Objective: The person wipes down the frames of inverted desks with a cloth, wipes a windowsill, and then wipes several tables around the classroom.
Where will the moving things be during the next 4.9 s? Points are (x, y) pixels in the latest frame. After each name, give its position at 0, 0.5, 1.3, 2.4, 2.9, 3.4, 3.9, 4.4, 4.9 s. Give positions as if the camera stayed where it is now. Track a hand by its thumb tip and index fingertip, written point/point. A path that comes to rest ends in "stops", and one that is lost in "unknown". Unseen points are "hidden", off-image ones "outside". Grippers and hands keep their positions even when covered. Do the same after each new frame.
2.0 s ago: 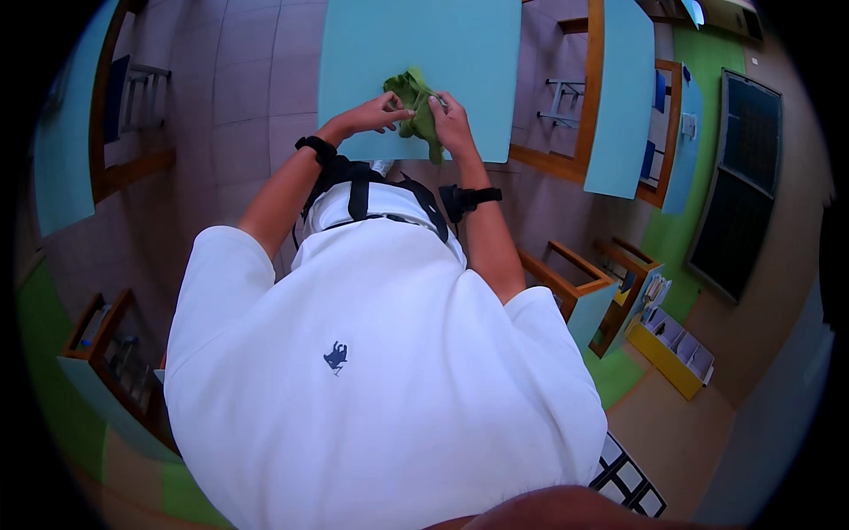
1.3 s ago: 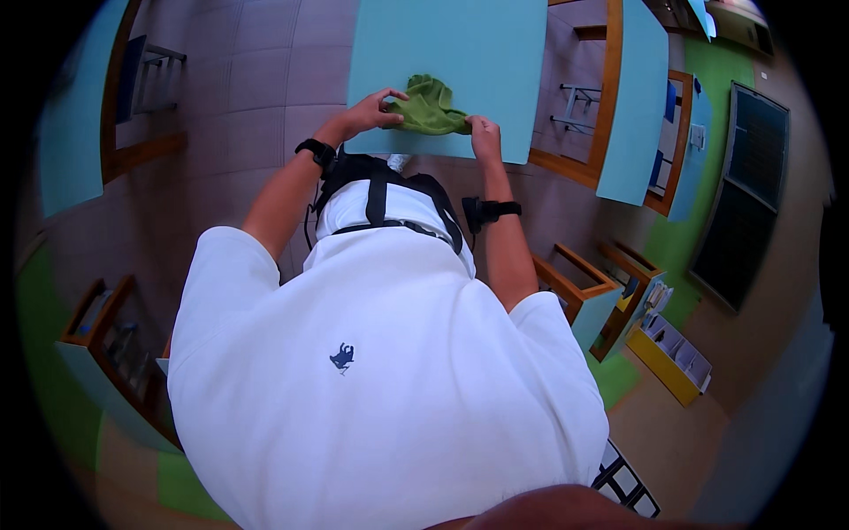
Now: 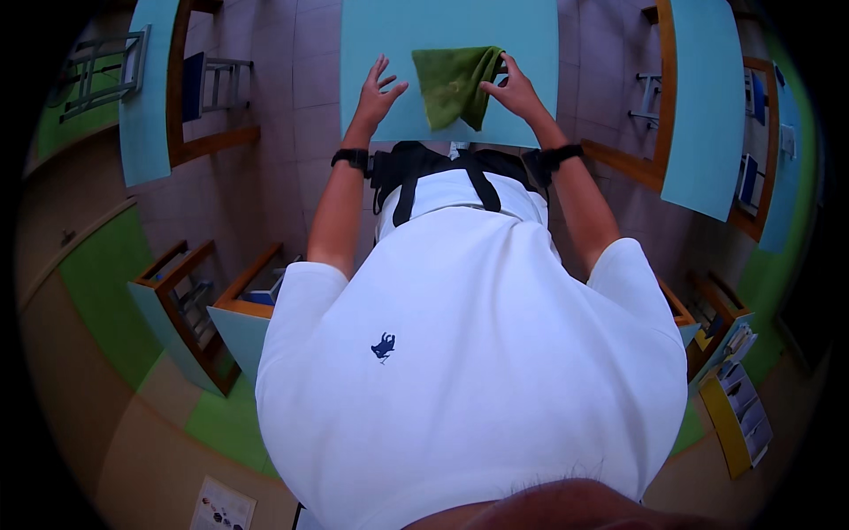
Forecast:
green cloth: (454, 82) (463, 74) (464, 81) (468, 92) (469, 99) (474, 96) (470, 98) (526, 105) (475, 14)
left hand: (407, 81)/(392, 58) (448, 84)/(426, 74) (446, 98)/(430, 94) (455, 123)/(437, 123) (444, 84)/(428, 84) (462, 113)/(440, 98) (429, 111)/(414, 115) (372, 80)/(350, 67) (383, 87)/(360, 72)
right hand: (483, 79)/(494, 64) (469, 98)/(480, 98) (498, 98)/(499, 92) (497, 113)/(507, 116) (504, 127)/(509, 126) (503, 123)/(506, 127) (466, 108)/(465, 86) (496, 110)/(511, 85) (452, 9)/outside

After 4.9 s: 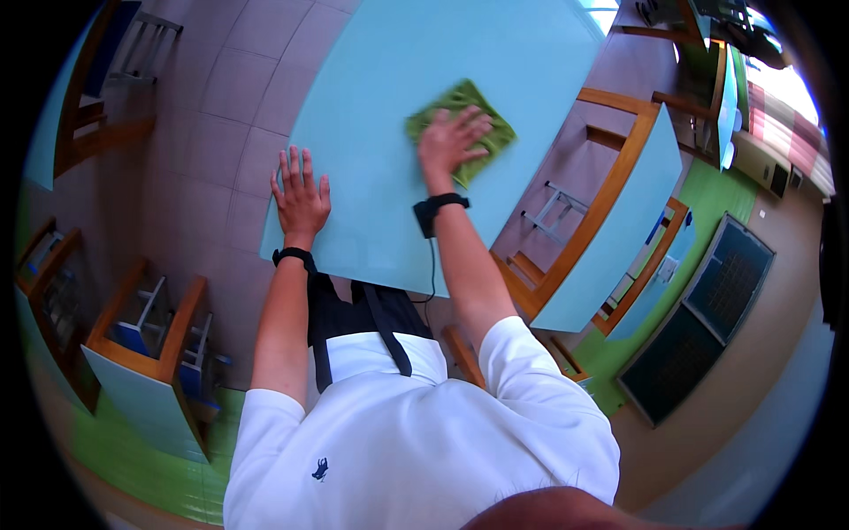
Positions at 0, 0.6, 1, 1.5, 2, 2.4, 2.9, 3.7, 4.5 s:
green cloth: (462, 131) (476, 50) (537, 90) (365, 101) (486, 218) (321, 197) (385, 192) (376, 225) (381, 221)
left hand: (324, 177)/(306, 149) (318, 177)/(303, 150) (324, 176)/(308, 149) (329, 173)/(313, 147) (330, 168)/(317, 141) (283, 203)/(297, 176) (357, 219)/(381, 181) (335, 254)/(362, 219) (365, 252)/(369, 217)
right hand: (443, 112)/(478, 109) (457, 47)/(470, 21) (526, 81)/(542, 67) (339, 111)/(340, 81) (471, 209)/(491, 195) (290, 214)/(293, 186) (355, 207)/(368, 180) (340, 243)/(355, 215) (361, 239)/(365, 216)

